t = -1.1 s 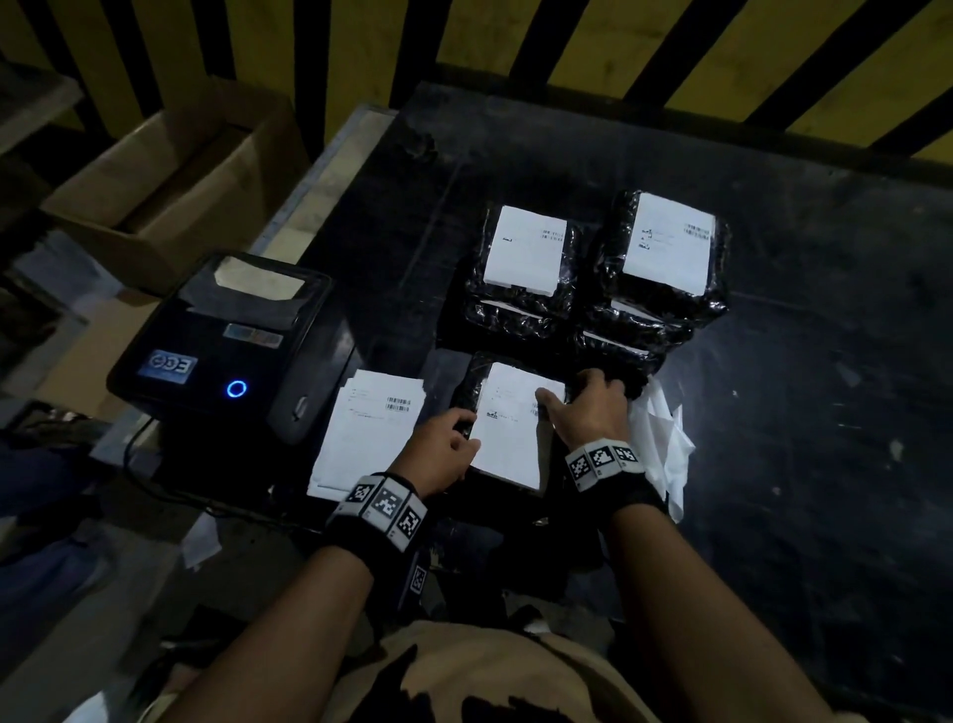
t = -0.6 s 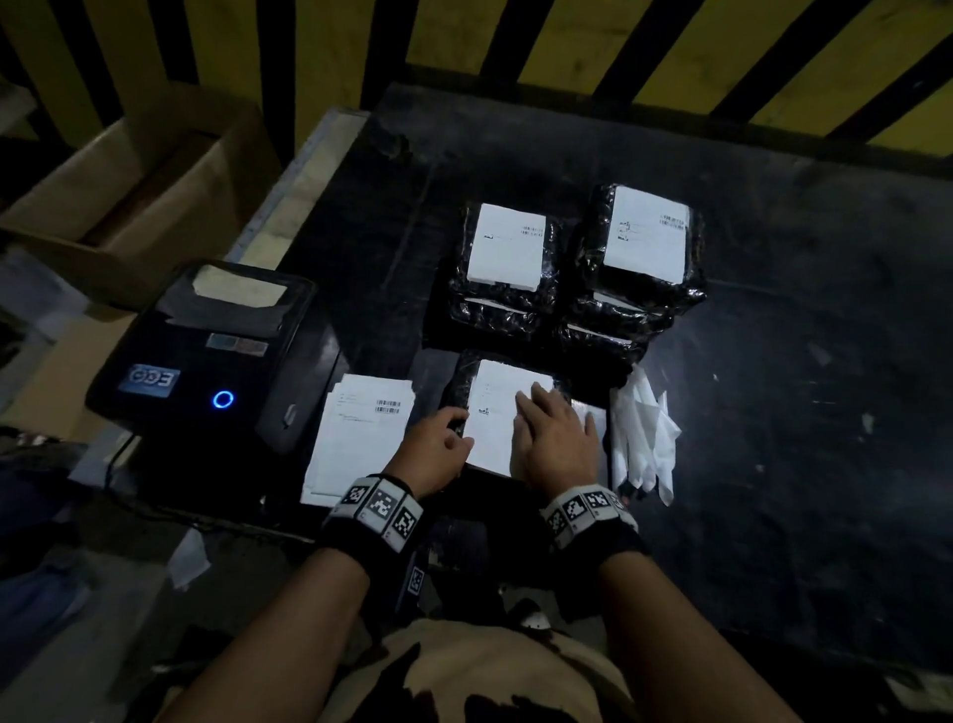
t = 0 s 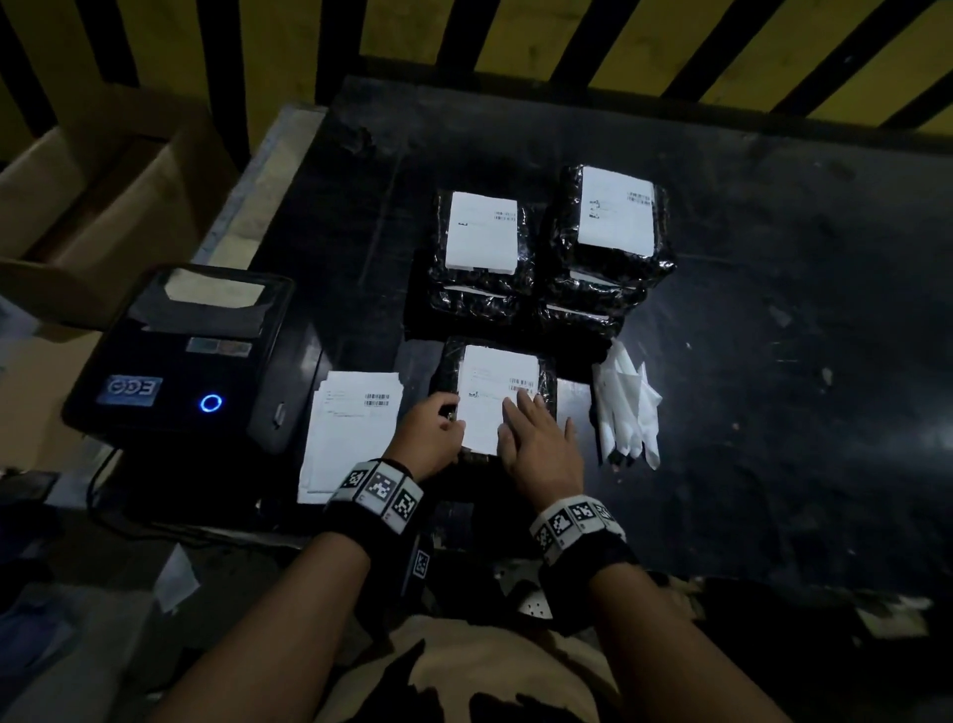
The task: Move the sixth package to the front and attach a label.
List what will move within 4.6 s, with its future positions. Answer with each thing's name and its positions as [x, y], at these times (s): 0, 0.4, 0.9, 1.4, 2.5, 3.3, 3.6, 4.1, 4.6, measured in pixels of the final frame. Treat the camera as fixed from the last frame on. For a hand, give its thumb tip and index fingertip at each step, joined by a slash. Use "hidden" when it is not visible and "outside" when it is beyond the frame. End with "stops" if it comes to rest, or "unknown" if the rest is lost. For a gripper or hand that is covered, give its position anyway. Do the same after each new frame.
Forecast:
black plastic-wrapped package with white label: [496, 402] [495, 404] [496, 405] [496, 406] [496, 403] [494, 407] [494, 407] [483, 399] [461, 346]
left hand: [460, 420]/[460, 399] [463, 419]/[441, 408] [479, 428]/[485, 394] [487, 437]/[485, 396] [474, 386]/[482, 355] [447, 435]/[425, 387] [452, 435]/[440, 410] [440, 428]/[438, 410] [333, 511]/[341, 496]
right hand: [506, 423]/[508, 395] [506, 424]/[509, 395] [529, 431]/[537, 403] [537, 443]/[540, 425] [517, 401]/[519, 372] [546, 432]/[579, 412] [532, 425]/[533, 426] [518, 417]/[519, 412] [505, 365]/[536, 338]

